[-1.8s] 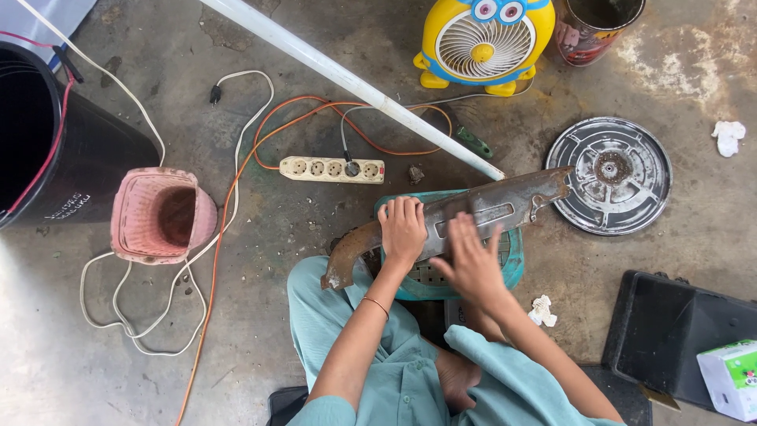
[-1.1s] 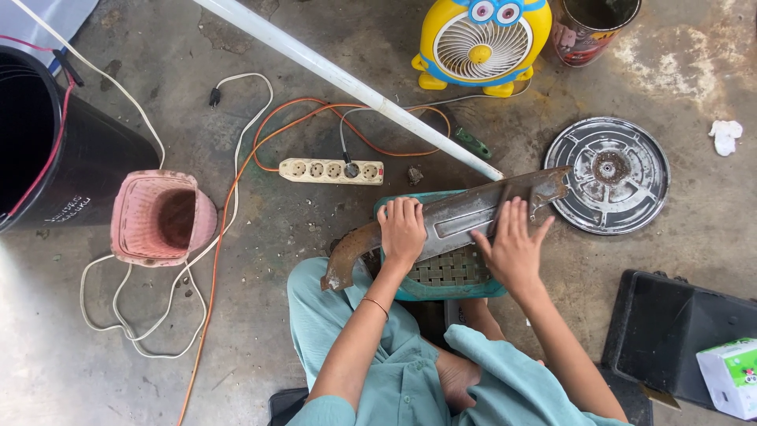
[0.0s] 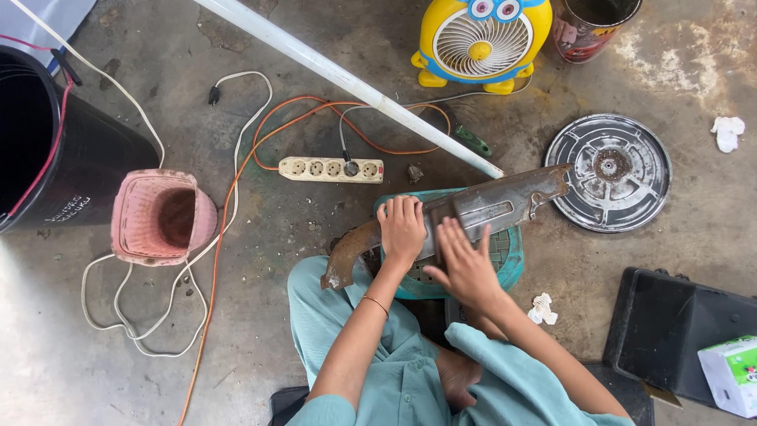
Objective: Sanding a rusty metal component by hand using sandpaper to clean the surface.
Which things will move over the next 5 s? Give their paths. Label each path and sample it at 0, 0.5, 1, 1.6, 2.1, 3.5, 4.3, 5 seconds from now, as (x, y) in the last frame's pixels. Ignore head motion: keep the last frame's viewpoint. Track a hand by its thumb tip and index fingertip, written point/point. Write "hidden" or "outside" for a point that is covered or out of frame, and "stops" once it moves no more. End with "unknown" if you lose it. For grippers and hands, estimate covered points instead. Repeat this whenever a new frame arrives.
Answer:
folded brown sandpaper: (444, 218) (521, 189) (435, 216) (509, 192) (456, 212) (493, 198) (515, 193) (518, 204)
right hand: (420, 268)/(437, 227) (485, 229)/(512, 196) (416, 269)/(426, 226) (469, 231)/(502, 200) (436, 256)/(451, 219) (453, 244)/(485, 206) (470, 244)/(508, 202) (487, 255)/(513, 212)

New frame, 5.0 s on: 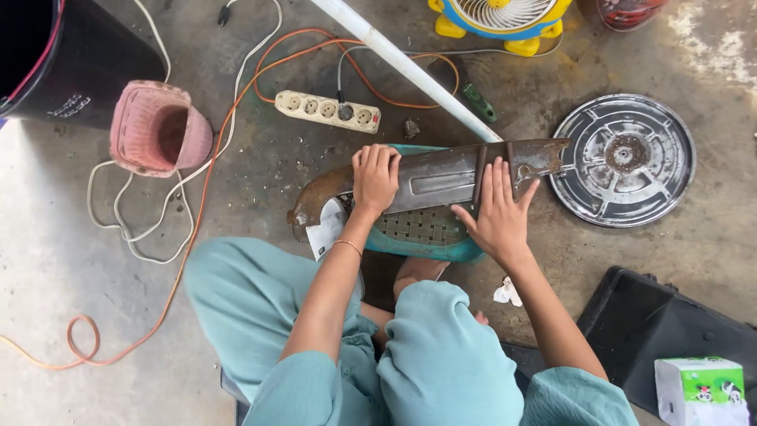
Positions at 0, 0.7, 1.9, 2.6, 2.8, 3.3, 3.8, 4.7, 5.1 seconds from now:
rusty metal chain guard: (423, 178) (420, 172) (415, 173) (409, 175) (392, 175) (386, 176) (396, 169) (356, 164) (344, 160)
folded brown sandpaper: (492, 159) (485, 170) (493, 182) (489, 158) (503, 150) (490, 146) (441, 144) (387, 157) (391, 159)
left hand: (399, 155)/(394, 158) (396, 149)/(392, 154) (394, 153)/(400, 149) (385, 153)/(395, 151) (367, 155)/(377, 151) (365, 160)/(371, 152) (409, 141)/(405, 129) (374, 140)/(383, 139) (380, 159)/(375, 129)
right hand: (451, 208)/(488, 167) (430, 201)/(476, 174) (432, 207)/(484, 188) (423, 181)/(477, 164) (440, 161)/(492, 155) (432, 155)/(480, 155) (416, 171)/(432, 166) (397, 177)/(396, 154) (407, 175)/(397, 161)

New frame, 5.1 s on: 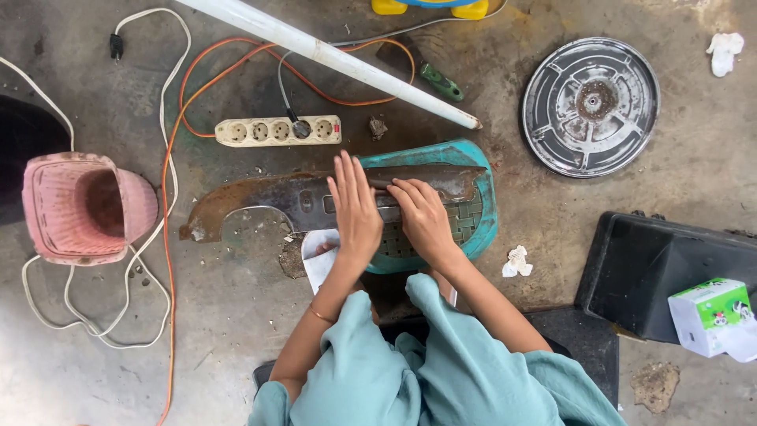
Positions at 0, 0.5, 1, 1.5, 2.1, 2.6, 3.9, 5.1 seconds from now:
folded brown sandpaper: (381, 185) (446, 192) (426, 200) (454, 194) (434, 197) (460, 182) (446, 185) (435, 196)
left hand: (369, 188)/(357, 158) (417, 220)/(383, 173) stops
right hand: (403, 198)/(389, 186) (467, 200)/(457, 188) (446, 209)/(433, 199) (478, 208)/(464, 194) (457, 209)/(441, 199) (482, 200)/(468, 184) (470, 197)/(452, 188) (458, 205)/(437, 196)

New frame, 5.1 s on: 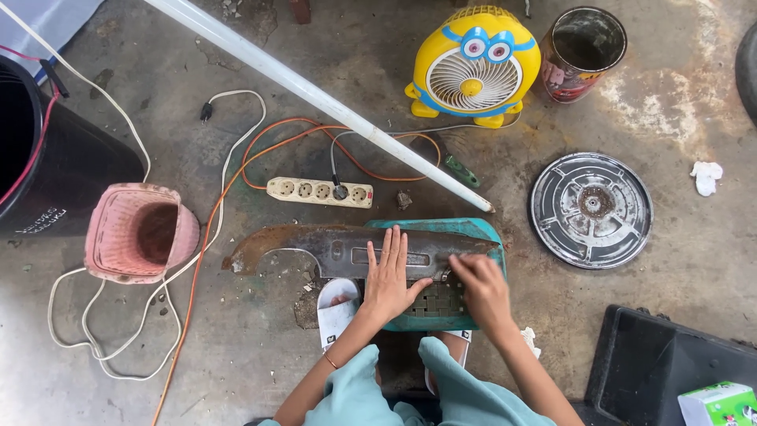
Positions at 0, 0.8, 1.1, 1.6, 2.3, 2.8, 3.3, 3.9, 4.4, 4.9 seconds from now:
folded brown sandpaper: (450, 260) (462, 246) (456, 251) (452, 255) (465, 247) (437, 273) (465, 244) (446, 265) (459, 253) (440, 269)
right hand: (470, 271)/(451, 260) (484, 263)/(469, 250) (480, 265)/(463, 253) (474, 269)/(457, 255) (486, 265)/(470, 252) (461, 282)/(441, 272) (490, 263)/(474, 247) (469, 275)/(451, 268) (482, 272)/(466, 256) (466, 283)/(444, 272)

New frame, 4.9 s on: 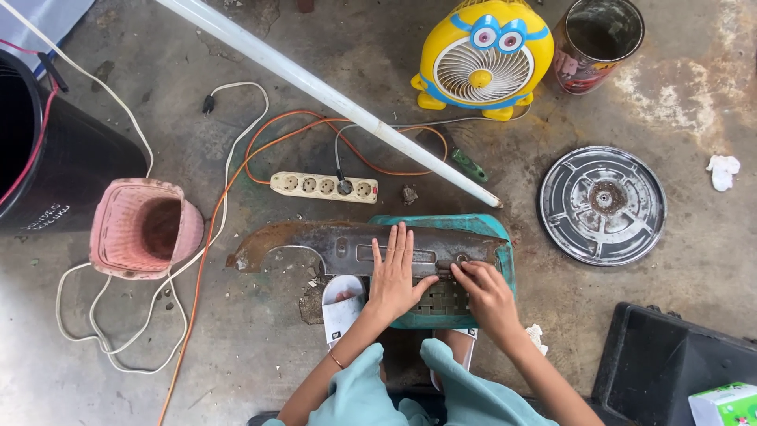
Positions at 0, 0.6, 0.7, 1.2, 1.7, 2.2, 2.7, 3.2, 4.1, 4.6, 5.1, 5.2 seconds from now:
folded brown sandpaper: (446, 267) (472, 244) (448, 266) (452, 262) (472, 243) (450, 262) (451, 263) (477, 242) (465, 255) (452, 266) (476, 246) (465, 255)
right hand: (473, 282)/(451, 270) (496, 265)/(478, 249) (471, 279)/(449, 268) (479, 274)/(458, 264) (496, 261)/(478, 247) (475, 274)/(455, 264) (480, 275)/(458, 266) (503, 257)/(484, 243) (489, 268)/(471, 256) (481, 281)/(460, 268) (501, 264)/(485, 249) (488, 269)/(471, 256)

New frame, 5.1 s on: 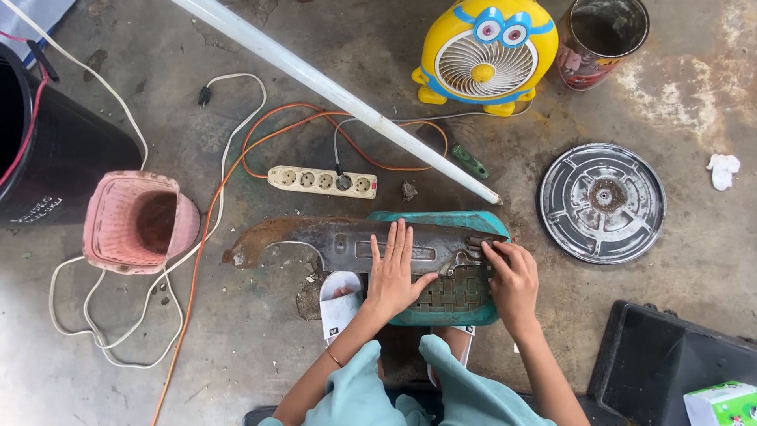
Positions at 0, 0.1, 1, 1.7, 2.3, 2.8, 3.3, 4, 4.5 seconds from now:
folded brown sandpaper: (477, 243) (465, 252) (460, 255) (452, 257) (466, 249) (444, 267) (465, 252) (447, 264) (477, 245)
right hand: (502, 261)/(486, 246) (489, 266)/(471, 253) (486, 264)/(465, 255) (481, 269)/(458, 260) (490, 264)/(471, 250) (471, 278)/(448, 270) (488, 262)/(468, 252) (474, 278)/(453, 267) (499, 259)/(483, 249)

